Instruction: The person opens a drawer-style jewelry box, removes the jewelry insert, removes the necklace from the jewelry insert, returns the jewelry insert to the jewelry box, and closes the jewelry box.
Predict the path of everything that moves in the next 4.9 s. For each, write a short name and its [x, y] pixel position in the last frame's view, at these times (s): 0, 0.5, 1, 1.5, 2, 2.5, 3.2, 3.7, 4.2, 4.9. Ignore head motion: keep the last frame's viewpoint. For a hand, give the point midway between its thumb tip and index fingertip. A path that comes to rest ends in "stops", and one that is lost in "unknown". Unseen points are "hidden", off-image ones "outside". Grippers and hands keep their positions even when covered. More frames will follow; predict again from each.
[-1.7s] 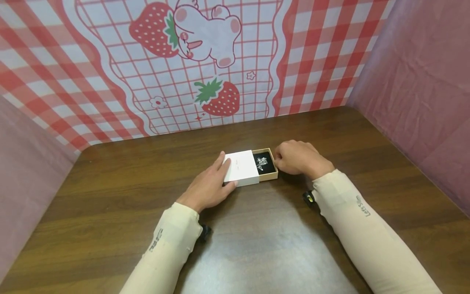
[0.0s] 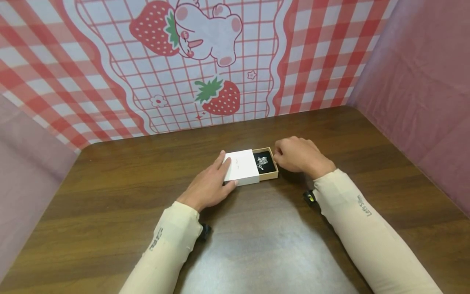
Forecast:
right hand: [282, 158] [279, 156] [278, 156] [277, 156] [275, 157] [272, 157] [270, 157] stops

